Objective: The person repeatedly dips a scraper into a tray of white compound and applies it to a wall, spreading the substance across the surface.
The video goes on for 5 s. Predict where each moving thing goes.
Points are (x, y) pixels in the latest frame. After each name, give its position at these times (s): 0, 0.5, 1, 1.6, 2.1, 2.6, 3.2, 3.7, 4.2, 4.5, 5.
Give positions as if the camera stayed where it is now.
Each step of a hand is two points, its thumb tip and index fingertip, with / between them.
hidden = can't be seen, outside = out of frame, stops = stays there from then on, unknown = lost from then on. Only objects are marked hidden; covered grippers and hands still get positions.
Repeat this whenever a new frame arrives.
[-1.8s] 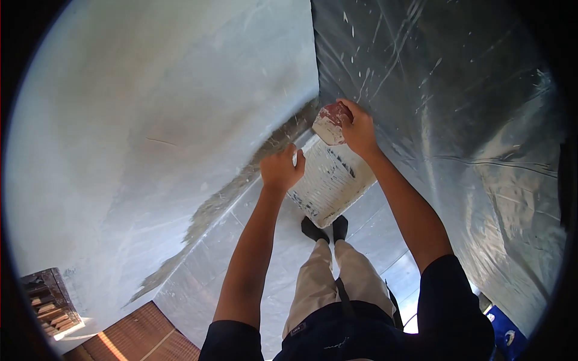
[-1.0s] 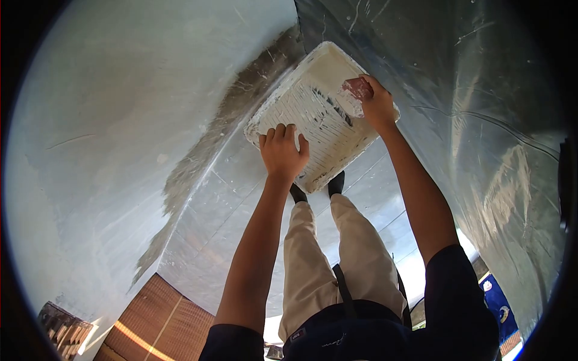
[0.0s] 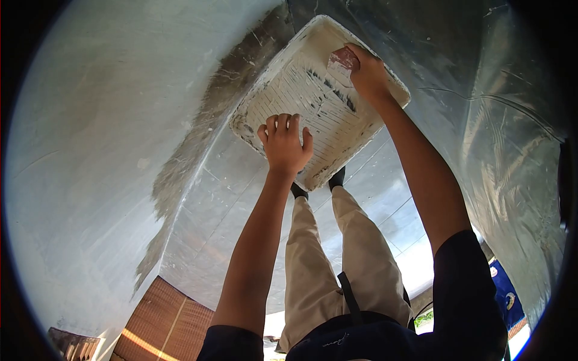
red plastic scraper: (343, 67) (340, 68) (340, 71) (334, 71) (333, 77) (328, 78) hidden hidden hidden hidden hidden
left hand: (303, 130)/(299, 118) (305, 140)/(302, 124) (298, 147)/(297, 131) (295, 152)/(293, 136) (293, 151)/(290, 134) (264, 148)/(258, 127) unknown
right hand: (355, 58)/(344, 43) (350, 59)/(338, 43) (349, 60)/(340, 44) (341, 58)/(330, 44) (344, 67)/(333, 53) (333, 69)/(324, 58) unknown

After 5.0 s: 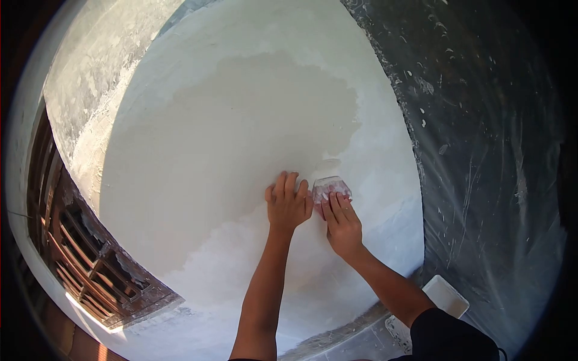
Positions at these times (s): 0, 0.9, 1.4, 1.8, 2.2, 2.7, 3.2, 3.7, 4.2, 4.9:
red plastic scraper: (331, 192) (360, 139) (342, 155) (366, 145) (350, 152) (369, 148) (329, 160) (378, 140) (332, 154) (373, 161)
right hand: (331, 214)/(326, 198) (373, 141)/(377, 113) (353, 158)/(349, 130) (371, 152)/(381, 128) (365, 155)/(371, 127) (380, 152)/(388, 128) (346, 162)/(344, 133) (387, 143)/(399, 122) (348, 155)/(346, 127) (386, 163)/(391, 138)

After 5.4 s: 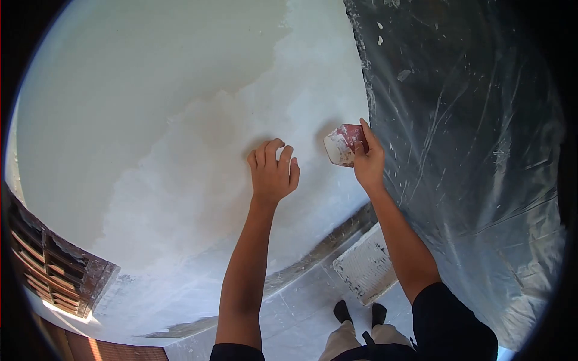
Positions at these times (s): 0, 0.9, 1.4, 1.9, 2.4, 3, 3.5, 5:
red plastic scraper: (345, 145) (393, 235) (396, 243) (389, 237) (382, 234) (385, 240) (385, 246) (356, 247)
left hand: (291, 159)/(291, 147) (362, 250)/(364, 238) (361, 267)/(361, 255) (359, 270)/(359, 257) (351, 272)/(345, 259) (350, 272)/(339, 259) (348, 275)/(334, 265) (328, 261)/(316, 249)
right hand: (358, 144)/(362, 119) (400, 236)/(399, 229) (400, 244)/(399, 238) (394, 237)/(391, 231) (387, 233)/(383, 227) (390, 235)/(386, 228) (389, 241)/(386, 235) (365, 245)/(361, 240)

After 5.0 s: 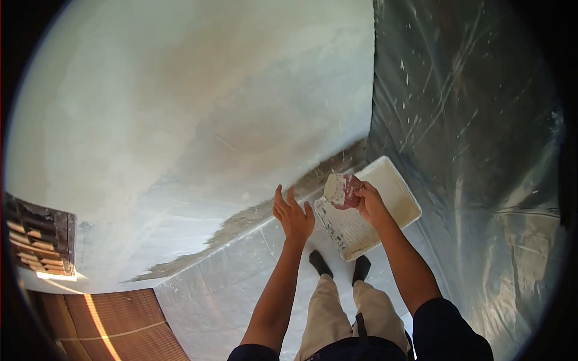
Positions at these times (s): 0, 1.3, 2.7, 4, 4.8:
red plastic scraper: (343, 190) (98, 42) (93, 15) (66, 44) (85, 24)
left hand: (305, 203)/(289, 187) (78, 83)/(68, 74) (78, 82)/(60, 77) (76, 82)/(62, 77) (79, 82)/(65, 77)
right hand: (354, 190)/(350, 183) (111, 58)/(105, 28) unknown

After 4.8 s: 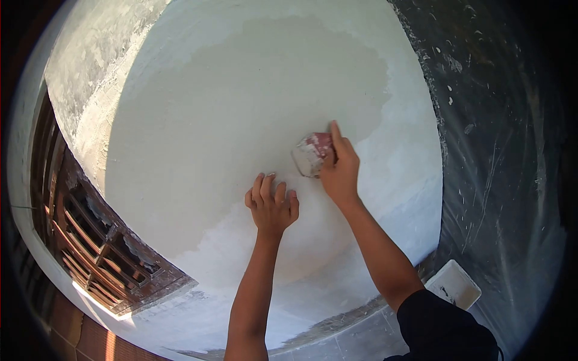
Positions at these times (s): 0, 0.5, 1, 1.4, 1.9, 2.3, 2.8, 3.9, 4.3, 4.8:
red plastic scraper: (312, 154) (359, 153) (351, 143) (350, 147) (307, 161) (373, 161) (401, 212) (453, 280) (461, 286) (458, 285)
left hand: (289, 191)/(281, 182) (289, 190)/(282, 181) (289, 190)/(283, 181) (289, 191)/(283, 181) (288, 192)/(283, 182) (290, 193)/(286, 184) (364, 237)/(369, 227) (421, 301)/(423, 291) (426, 311)/(428, 298) (419, 317)/(412, 304)
right hand: (332, 153)/(334, 122) (370, 154)/(380, 127) (369, 145)/(382, 115) (366, 150)/(377, 120) (331, 160)/(331, 128) (387, 164)/(397, 138) (414, 209)/(417, 188) (460, 277)/(460, 272) (466, 284)/(466, 278) (463, 284)/(462, 277)

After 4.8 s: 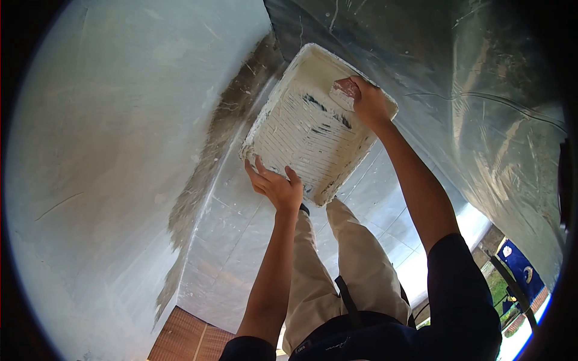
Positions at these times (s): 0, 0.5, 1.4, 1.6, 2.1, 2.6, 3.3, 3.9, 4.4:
red plastic scraper: (345, 93) (337, 89) (339, 100) (337, 104) (331, 124) (262, 124) hidden hidden hidden
left hand: (288, 169)/(259, 155) (281, 165)/(245, 168) (283, 172)/(249, 174) (283, 173)/(250, 174) (278, 173)/(249, 173) (220, 178)/(183, 171) unknown
right hand: (357, 91)/(350, 77) (348, 83)/(338, 71) (346, 89)/(341, 80) (341, 93)/(338, 83) (336, 112)/(330, 106) (275, 112)/(267, 107) unknown

